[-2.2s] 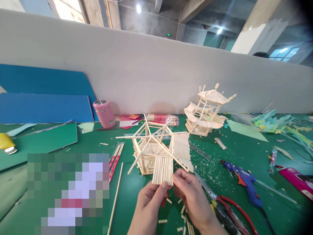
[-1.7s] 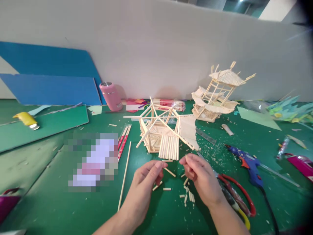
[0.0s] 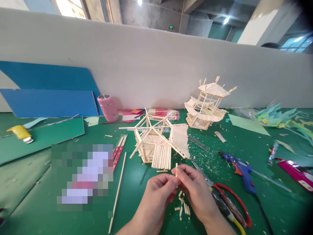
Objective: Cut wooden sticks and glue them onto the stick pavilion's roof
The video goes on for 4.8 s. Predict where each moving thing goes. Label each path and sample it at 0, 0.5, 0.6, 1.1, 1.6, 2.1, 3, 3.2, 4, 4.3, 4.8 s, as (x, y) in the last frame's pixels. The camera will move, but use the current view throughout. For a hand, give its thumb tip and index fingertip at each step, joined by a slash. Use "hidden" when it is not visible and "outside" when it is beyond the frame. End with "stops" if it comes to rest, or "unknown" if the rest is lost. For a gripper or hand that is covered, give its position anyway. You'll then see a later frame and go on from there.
short wooden stick: (177, 171) (175, 162) (175, 163) (172, 159) (174, 181) (170, 194) (167, 193) hidden hidden hidden hidden
long wooden stick: (118, 192) (118, 192) (118, 192) (118, 192) (118, 192) (119, 191) (172, 205) (180, 200) (178, 185) (177, 187) (175, 185)
left hand: (181, 178)/(181, 189) (178, 172)/(180, 179) (178, 172)/(180, 179) (177, 168)/(177, 176) (164, 177)/(165, 183) (128, 174)/(124, 180) unknown
right hand: (177, 171)/(175, 177) (174, 163)/(174, 170) (174, 163)/(175, 171) (172, 158)/(173, 167) (174, 180)/(178, 190) (172, 198)/(172, 199) (174, 189)/(168, 199) (177, 176)/(175, 192) (175, 165)/(171, 172) (175, 161)/(173, 172) (173, 160)/(172, 172)

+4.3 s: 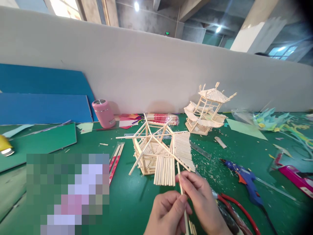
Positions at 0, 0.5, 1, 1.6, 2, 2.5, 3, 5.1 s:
long wooden stick: (184, 208) (182, 205) (179, 204) (177, 205) (178, 205) (178, 204) (178, 204) (184, 232)
red and yellow scissors: (219, 202) (219, 202) (219, 202) (219, 202) (219, 202) (219, 202) (219, 202) outside
left hand: (188, 196)/(190, 217) (184, 190)/(187, 211) (183, 189)/(184, 209) (182, 190)/(185, 202) (179, 185)/(186, 197) (178, 186)/(185, 197) (178, 186)/(184, 200) (195, 213)/(200, 228)
right hand: (180, 175)/(178, 188) (178, 174)/(177, 188) (177, 172)/(178, 187) (176, 172)/(179, 187) (176, 173)/(181, 189) (176, 171)/(181, 189) (176, 171)/(182, 189) outside/(228, 224)

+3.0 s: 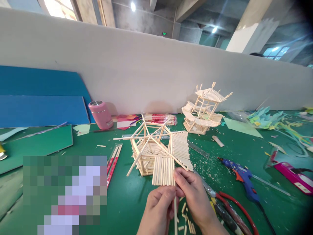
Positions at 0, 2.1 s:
long wooden stick: (175, 204) (179, 217)
red and yellow scissors: (216, 199) outside
left hand: (176, 186)/(182, 199) (193, 212)/(198, 226)
right hand: (174, 171)/(180, 189) outside/(226, 222)

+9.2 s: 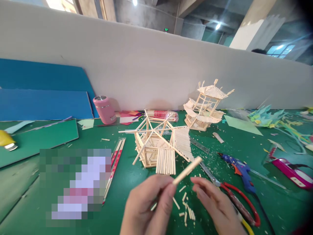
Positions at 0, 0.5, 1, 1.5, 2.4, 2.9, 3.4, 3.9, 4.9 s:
long wooden stick: (166, 191) (151, 168) (151, 167) (151, 167) (150, 168) (153, 173) (155, 202) stops
left hand: (167, 184)/(174, 186) (158, 166)/(165, 166) (159, 166)/(165, 164) (160, 164)/(165, 163) (159, 164)/(163, 162) (160, 171)/(166, 171) (178, 198)/(181, 211) (174, 198)/(180, 205) (171, 197)/(178, 204)
right hand: (200, 189)/(194, 180) (165, 161)/(163, 171) (161, 159)/(159, 167) (160, 159)/(160, 167) (160, 158)/(159, 168) (190, 177)/(184, 185) (194, 195)/(186, 190) (190, 194)/(183, 193) (188, 195)/(183, 191)

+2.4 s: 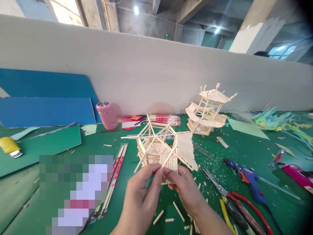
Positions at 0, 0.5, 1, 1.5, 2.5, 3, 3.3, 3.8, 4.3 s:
long wooden stick: (154, 178) (156, 185) (159, 218) (158, 216) (157, 218) (155, 216) (153, 228) (136, 207) (138, 205)
short wooden stick segment: hidden hidden hidden hidden hidden hidden outside (194, 207) (192, 217)
left hand: (162, 174)/(167, 171) (163, 182)/(170, 182) (183, 212)/(187, 227) (179, 212)/(185, 219) (176, 210)/(183, 218) (177, 210)/(183, 216) outside (164, 201)/(163, 215) (184, 207)/(187, 216)
right hand: (164, 167)/(163, 177) (195, 187)/(190, 196) (200, 209)/(192, 203) (196, 208)/(189, 205) (193, 208)/(188, 204) (193, 208)/(187, 210) outside (199, 197)/(193, 206) (194, 205)/(186, 210)

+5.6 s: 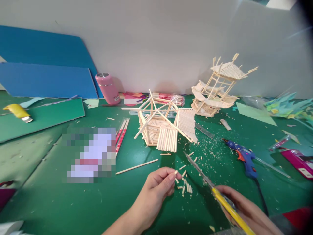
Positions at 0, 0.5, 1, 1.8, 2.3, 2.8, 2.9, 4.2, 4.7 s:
short wooden stick segment: (175, 174) (173, 175) (173, 174) (179, 183) (174, 173) (178, 184) (179, 183) (190, 172) (192, 173)
red and yellow scissors: (218, 195) (205, 205) (204, 206) (207, 208) (227, 173) (224, 171) stops
left hand: (177, 174)/(182, 180) (175, 175)/(180, 182) (177, 177)/(184, 186) (180, 183)/(186, 195) (176, 172)/(179, 179) (178, 172)/(182, 177) (180, 171)/(182, 177) (195, 163)/(194, 172) (196, 166)/(195, 175)
right hand: (229, 206)/(216, 190) (213, 234)/(204, 192) (212, 223)/(199, 192) (206, 220)/(201, 202) (228, 181)/(234, 173) (190, 187)/(189, 197) (180, 186)/(182, 200) (243, 158)/(247, 161) unknown

